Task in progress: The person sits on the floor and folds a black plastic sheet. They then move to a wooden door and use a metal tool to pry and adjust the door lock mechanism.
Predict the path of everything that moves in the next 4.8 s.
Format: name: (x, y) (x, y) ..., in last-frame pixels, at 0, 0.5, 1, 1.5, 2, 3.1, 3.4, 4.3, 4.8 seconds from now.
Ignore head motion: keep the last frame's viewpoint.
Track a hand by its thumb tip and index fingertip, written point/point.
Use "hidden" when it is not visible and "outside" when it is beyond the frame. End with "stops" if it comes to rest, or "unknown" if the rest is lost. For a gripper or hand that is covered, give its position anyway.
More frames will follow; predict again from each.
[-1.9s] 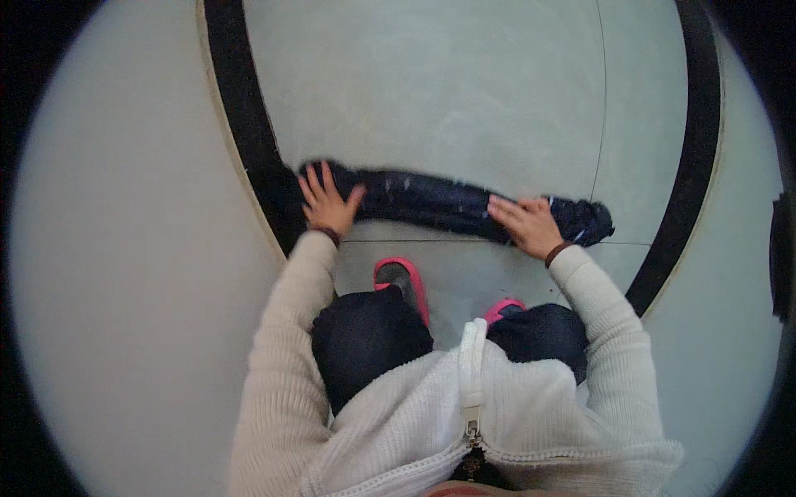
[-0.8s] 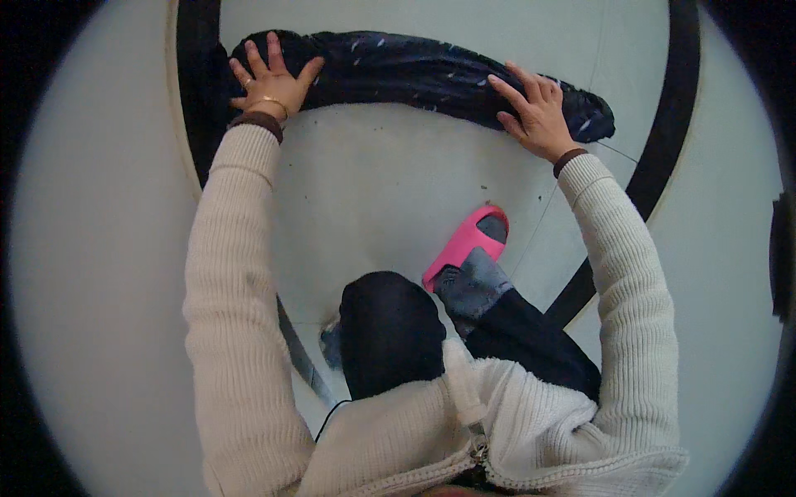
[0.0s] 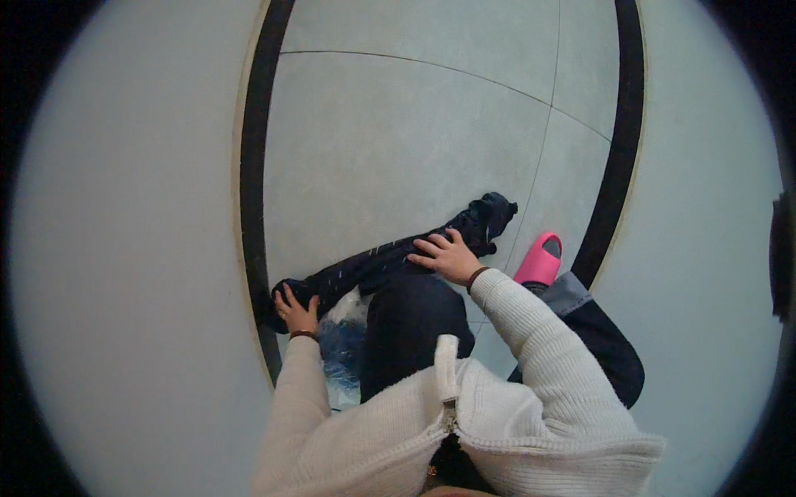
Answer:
dark navy patterned cloth: (386, 263) (374, 221) (335, 238) stops
clear plastic bag with blue contents: (342, 342) (342, 342) (342, 342) (379, 336) (374, 336) (308, 397) (292, 399) (293, 379) (294, 384)
left hand: (314, 295)/(284, 283) (340, 194)/(328, 172) (310, 333)/(305, 329) (320, 352)/(316, 351) (407, 413)/(410, 415) (300, 463)/(297, 457) (288, 444)/(279, 437) (275, 423)/(274, 422) (292, 410)/(292, 405)
right hand: (435, 260)/(410, 256) (478, 238)/(460, 223) (464, 218)/(449, 206) (366, 267)/(346, 267) (382, 253)/(363, 249) (355, 274)/(337, 271) (353, 287)/(336, 286) (282, 371)/(277, 369) (284, 397)/(267, 392)

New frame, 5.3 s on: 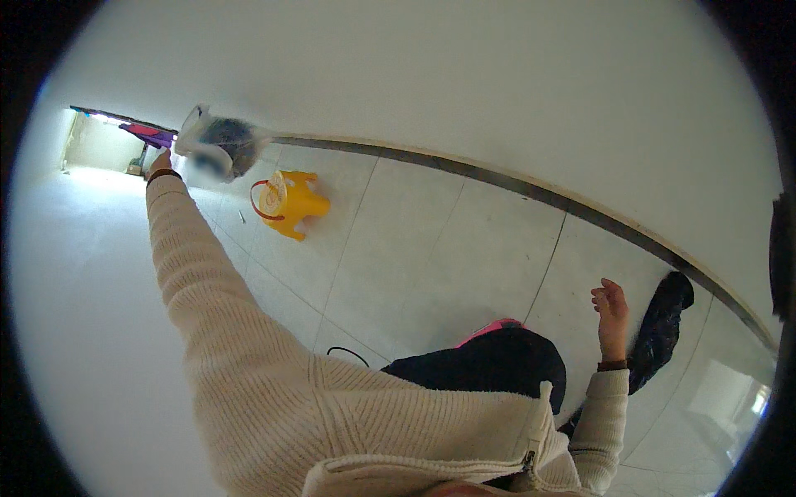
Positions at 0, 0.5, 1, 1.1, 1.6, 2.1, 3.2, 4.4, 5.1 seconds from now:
dark navy patterned cloth: (654, 345) (654, 345) (654, 345) (654, 345) (641, 367) (554, 326) (506, 260) (536, 291) (635, 313)
clear plastic bag with blue contents: (221, 145) (323, 205) (323, 205) (323, 205) (323, 205) (323, 205) (323, 205) (323, 205) hidden
left hand: (177, 149)/(171, 147) (463, 194)/(468, 178) (625, 314)/(639, 305) (642, 322)/(658, 312) (656, 336)/(680, 318) (497, 259)/(513, 227) (420, 251)/(439, 241) (433, 272)/(450, 261) (567, 296)/(591, 294)
right hand: (599, 293)/(602, 280) (597, 311)/(602, 299) (620, 411)/(632, 408) (591, 424)/(607, 419) (559, 429)/(581, 422) (545, 392)/(552, 372) (522, 256)/(534, 244) (555, 285)/(571, 279) (665, 295)/(683, 290)

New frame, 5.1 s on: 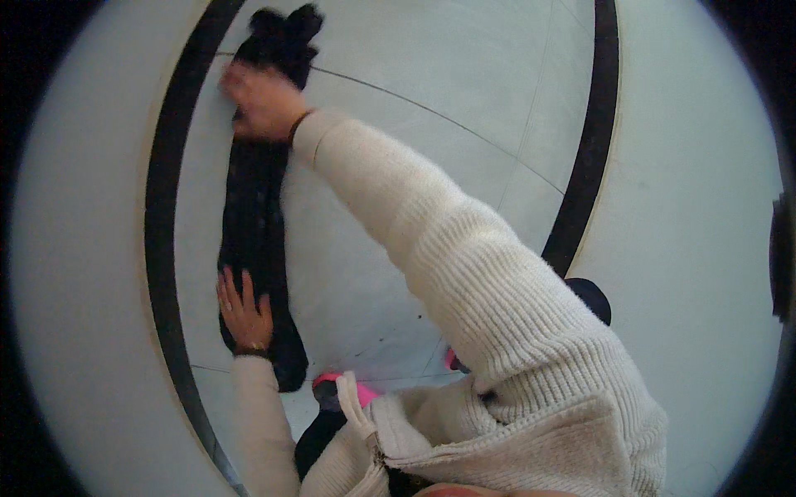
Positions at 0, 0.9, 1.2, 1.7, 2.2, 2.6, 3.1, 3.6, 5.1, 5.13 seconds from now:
dark navy patterned cloth: (256, 199) (357, 255) (368, 280) (368, 263) (337, 326) (325, 333) (371, 315) (278, 153) (240, 397) (241, 397)
left hand: (260, 293)/(246, 269) (260, 298)/(287, 279) (298, 305)/(319, 292) (299, 289)/(328, 275) (276, 331)/(300, 320) (314, 347)/(325, 323) (392, 304)/(423, 285) (231, 50)/(233, 10) (211, 428)/(193, 430) (213, 430)/(194, 432)
right hand: (235, 122)/(227, 86) (446, 218)/(492, 186) (427, 251)/(478, 211) (434, 220)/(491, 191) (396, 329)/(435, 315) (383, 387)/(388, 391) (340, 390)/(359, 386) (319, 263)/(332, 231) (265, 374)/(251, 381) (262, 375)/(248, 380)

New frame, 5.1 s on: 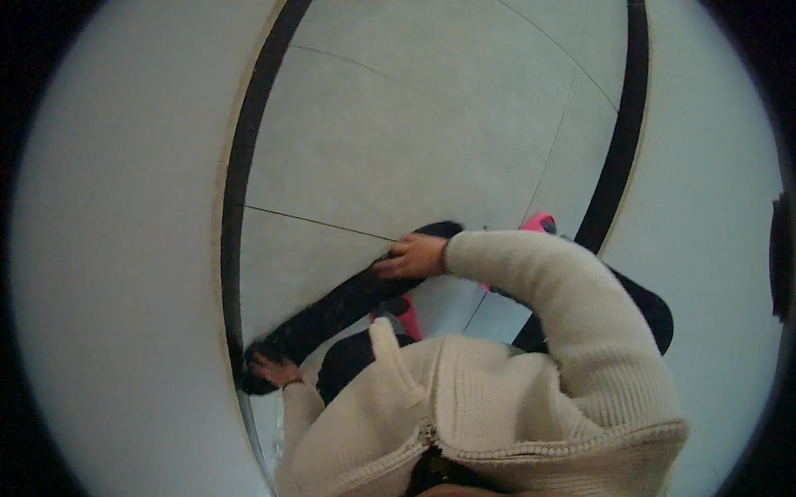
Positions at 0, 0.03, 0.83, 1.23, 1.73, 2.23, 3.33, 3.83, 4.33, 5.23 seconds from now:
dark navy patterned cloth: (348, 302) (346, 304) (343, 238) (381, 108) (523, 154) (522, 168) (485, 186) (421, 246) (446, 78) (372, 108)
left hand: (279, 347)/(253, 348) (278, 351)/(252, 351) (319, 319)/(299, 309) (366, 231)/(353, 204) (452, 174)/(478, 156) (437, 188)/(464, 169) (407, 215)/(431, 191) (403, 333)/(406, 311) (432, 196)/(426, 168) (410, 226)/(394, 203)
right hand: (406, 269)/(383, 276) (400, 270)/(379, 276) (332, 206)/(334, 160) (377, 49)/(373, 2) (567, 145)/(594, 132) (561, 167)/(591, 156) (532, 201)/(566, 188) (407, 200)/(392, 163) (462, 7)/outside (343, 18)/outside

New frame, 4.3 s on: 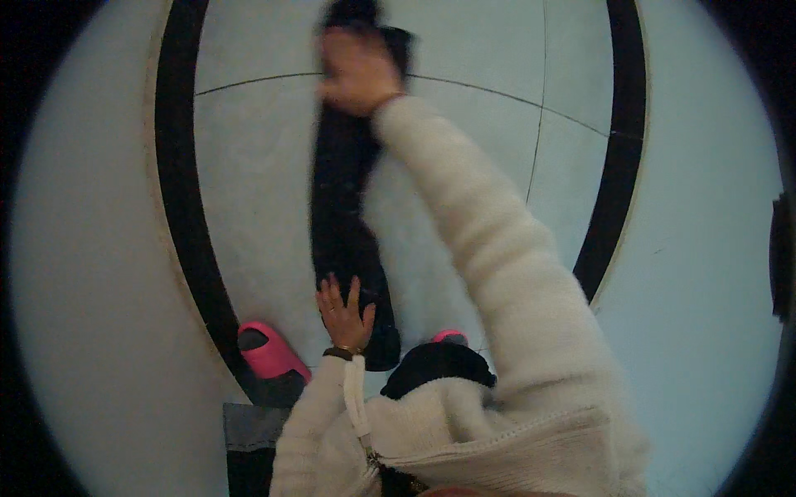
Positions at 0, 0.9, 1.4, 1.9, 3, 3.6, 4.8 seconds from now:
dark navy patterned cloth: (342, 186) (281, 246) (474, 190) (458, 300) (427, 392) (426, 392) (365, 354)
left hand: (373, 304)/(359, 280) (363, 331)/(341, 314) (421, 239)/(432, 221) (389, 316)/(402, 314) (401, 401)/(414, 395) (446, 414)/(456, 397) (306, 353)/(273, 340)
right hand: (330, 82)/(333, 42) (214, 164)/(199, 132) (555, 121)/(575, 109) (536, 265)/(561, 258) (471, 396)/(487, 394) (448, 425)/(459, 426) (424, 362)/(417, 356)

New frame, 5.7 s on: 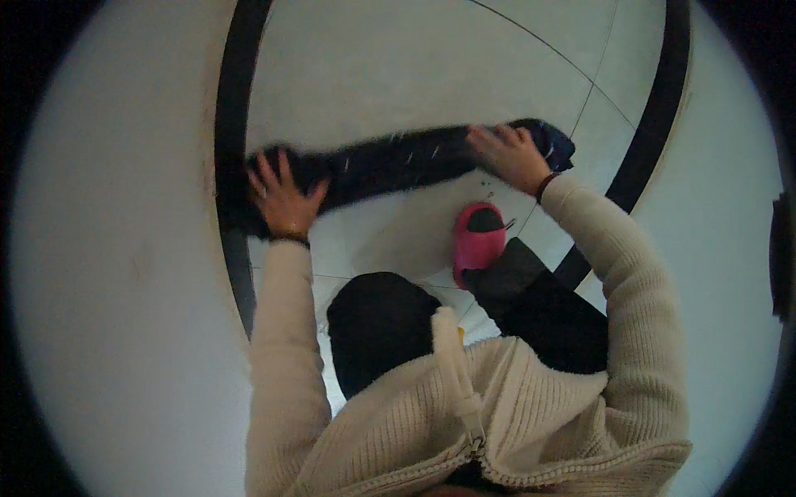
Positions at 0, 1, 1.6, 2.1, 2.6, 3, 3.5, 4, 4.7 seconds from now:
dark navy patterned cloth: (392, 164) (273, 166) (440, 165) (450, 137) (370, 91) stops
yellow plastic stool with red handle: (460, 334) (460, 334) (460, 334) (460, 334) (375, 360) (336, 372) (336, 372) hidden hidden
left hand: (322, 182)/(282, 151) (282, 240)/(260, 229) (394, 157)/(421, 142) (375, 155)/(405, 140) (330, 217)/(359, 209) (402, 263)/(418, 256) (431, 246)/(443, 241) (313, 313)/(317, 296) (344, 197)/(345, 171)
right hand: (495, 158)/(469, 138) (261, 83)/(253, 52) (538, 160)/(568, 163) (513, 300)/(519, 279) (431, 369)/(430, 359) (396, 382)/(392, 372) (481, 326)/(480, 316) (516, 211)/(516, 195) (520, 216)/(527, 200)

